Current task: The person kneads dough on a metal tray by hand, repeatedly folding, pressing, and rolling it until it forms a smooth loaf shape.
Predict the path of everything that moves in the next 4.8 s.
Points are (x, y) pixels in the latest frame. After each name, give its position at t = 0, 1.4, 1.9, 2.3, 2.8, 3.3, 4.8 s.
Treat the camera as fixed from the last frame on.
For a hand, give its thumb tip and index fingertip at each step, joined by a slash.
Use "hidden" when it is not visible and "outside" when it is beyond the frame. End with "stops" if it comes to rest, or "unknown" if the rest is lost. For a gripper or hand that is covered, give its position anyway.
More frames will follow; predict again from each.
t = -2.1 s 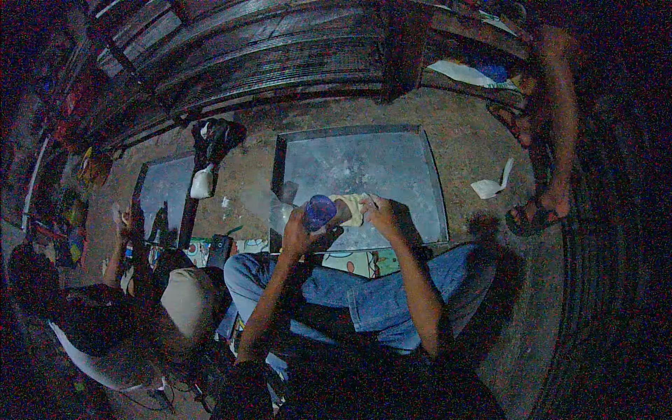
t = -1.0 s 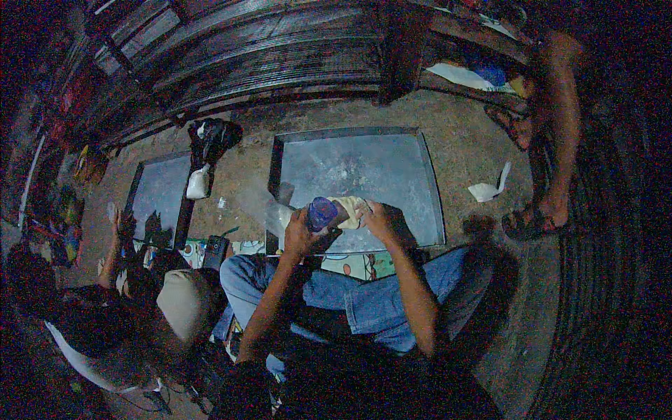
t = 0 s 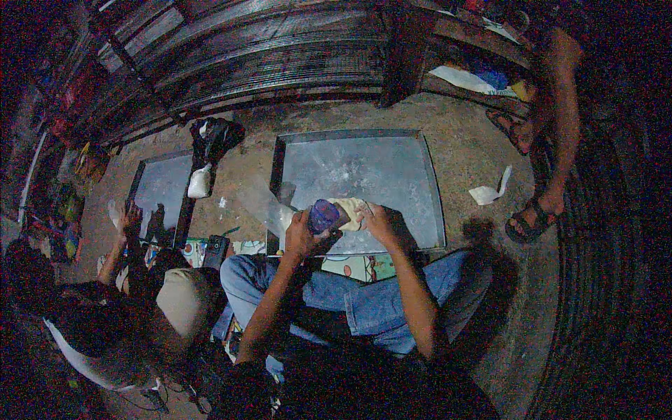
purple plastic cup: (327, 215) (233, 207) (210, 199) (216, 204) stops
left hand: (329, 232)/(313, 211) (249, 214)/(226, 203) (224, 197)/(202, 196) (229, 204)/(208, 206) (221, 219)/(206, 218) (277, 229)/(269, 223) (332, 231)/(327, 226)
right hand: (360, 209)/(363, 211) (370, 209)/(372, 210) (377, 214)/(378, 207) (384, 220)/(382, 213) (381, 218)/(384, 213) (377, 221)/(377, 213) (368, 223)/(366, 216)

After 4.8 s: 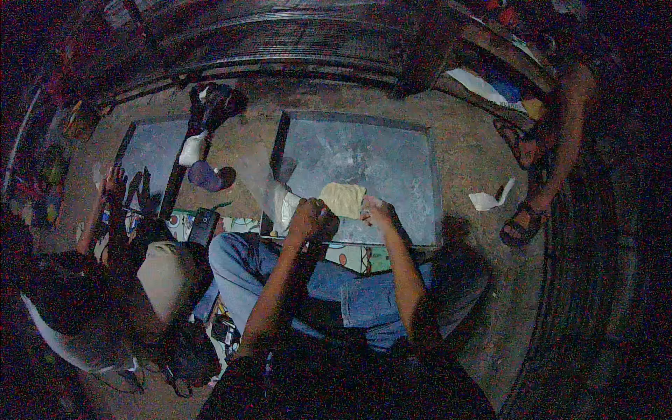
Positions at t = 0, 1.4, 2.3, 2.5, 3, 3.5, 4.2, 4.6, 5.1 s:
left hand: (325, 211)/(320, 205) (330, 209)/(323, 205) (326, 214)/(321, 208) (322, 216)/(318, 211) (336, 219)/(331, 213) (338, 219)/(334, 209) (339, 210)/(338, 203) (333, 205)/(335, 189) (334, 204)/(336, 187)
right hand: (363, 206)/(360, 199) (357, 212)/(355, 199) (369, 212)/(373, 198) (369, 215)/(372, 202) (374, 225)/(374, 208) (362, 224)/(361, 198) (363, 215)/(359, 203) (362, 219)/(359, 205) (367, 210)/(365, 200)

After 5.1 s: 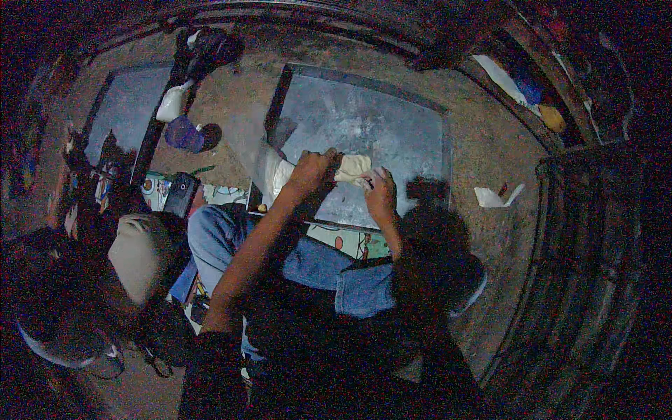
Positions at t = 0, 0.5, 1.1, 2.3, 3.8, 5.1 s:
pale yellow dough: (352, 169) (353, 167) (344, 167) (341, 152) (343, 171) (339, 164)
left hand: (332, 178)/(337, 159) (334, 164)/(330, 158) (345, 196)/(344, 184) (339, 172)/(337, 163) (328, 167)/(326, 152) (341, 196)/(337, 188)
right hand: (367, 188)/(366, 177) (355, 193)/(354, 178) (355, 181)/(358, 177) (356, 177)/(354, 168) (357, 177)/(356, 172) (352, 175)/(353, 165)

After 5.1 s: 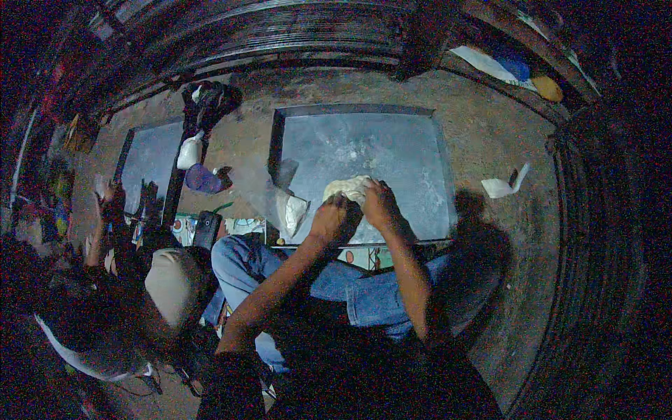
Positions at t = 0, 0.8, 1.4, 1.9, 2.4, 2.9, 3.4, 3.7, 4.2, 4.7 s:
pale yellow dough: (348, 189) (355, 183) (369, 178) (362, 177) (365, 172) (362, 169) (360, 201) (371, 200) stops
left hand: (353, 218)/(348, 211) (346, 197)/(340, 190) (347, 190)/(345, 183) (349, 190)/(345, 186) (346, 181)/(346, 170) (349, 191)/(345, 179) (352, 210)/(352, 198) (353, 201)/(354, 196) (358, 207)/(355, 206) (358, 199)/(354, 198)
right hand: (362, 198)/(362, 189) (363, 206)/(359, 193) (363, 197)/(362, 187) (363, 188)/(360, 175) (359, 193)/(358, 174) (354, 180)/(354, 174) (365, 206)/(365, 193) (372, 197)/(370, 191) (376, 204)/(374, 195) (371, 213)/(370, 198)

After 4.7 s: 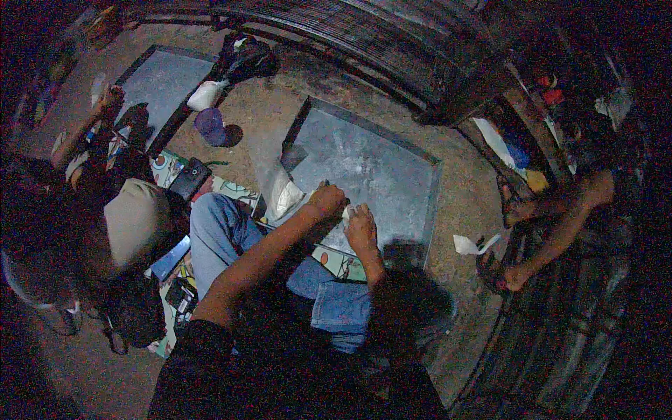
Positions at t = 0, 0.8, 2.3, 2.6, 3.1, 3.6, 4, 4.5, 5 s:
pale yellow dough: (346, 213) (347, 220) (341, 221) (343, 222) (340, 226) (342, 203) (339, 210) (339, 207) (341, 216)
left hand: (341, 207)/(337, 205) (334, 220)/(334, 213) (334, 213)/(338, 208) (333, 216)/(337, 210) (340, 226)/(342, 217) (336, 196)/(335, 196) (345, 204)/(341, 206) (335, 199)/(334, 205) (344, 210)/(340, 210)
right hand: (347, 224)/(350, 211) (347, 222)/(352, 210) (338, 226)/(333, 210) (333, 227)/(338, 216) (339, 230)/(347, 222) (341, 210)/(342, 206) (346, 214)/(351, 213) (342, 211)/(344, 209) (352, 200)/(352, 207)

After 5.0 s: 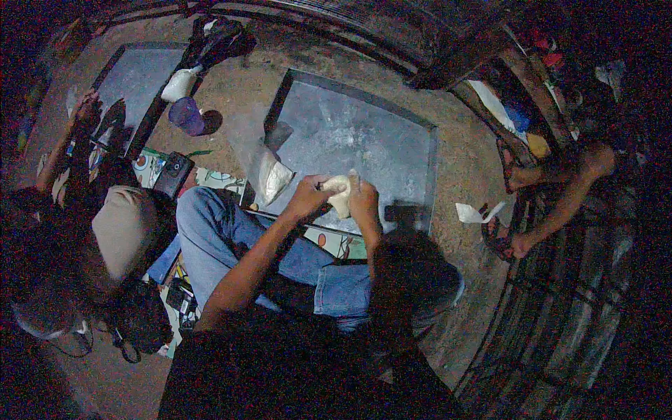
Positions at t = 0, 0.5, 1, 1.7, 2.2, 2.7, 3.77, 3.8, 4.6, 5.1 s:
pale yellow dough: (338, 194) (342, 195) (344, 191) (342, 199) (331, 187) (342, 178) (333, 184) (336, 184) (332, 189) (330, 194)
left hand: (340, 188)/(337, 188) (354, 200)/(348, 193) (344, 194)/(340, 192) (336, 191)/(333, 197) (326, 175)/(324, 176) (339, 182)/(338, 186) (333, 174)/(335, 175) (334, 174)/(336, 173) (333, 174)/(337, 177) (327, 176)/(327, 178)
right hand: (349, 176)/(349, 183) (353, 183)/(357, 183) (348, 178)/(348, 177) (344, 175)/(348, 176) (336, 184)/(333, 192) (341, 195)/(348, 181) (326, 197)/(324, 195) (327, 198)/(326, 196) (335, 188)/(334, 180) (331, 190)/(332, 185)

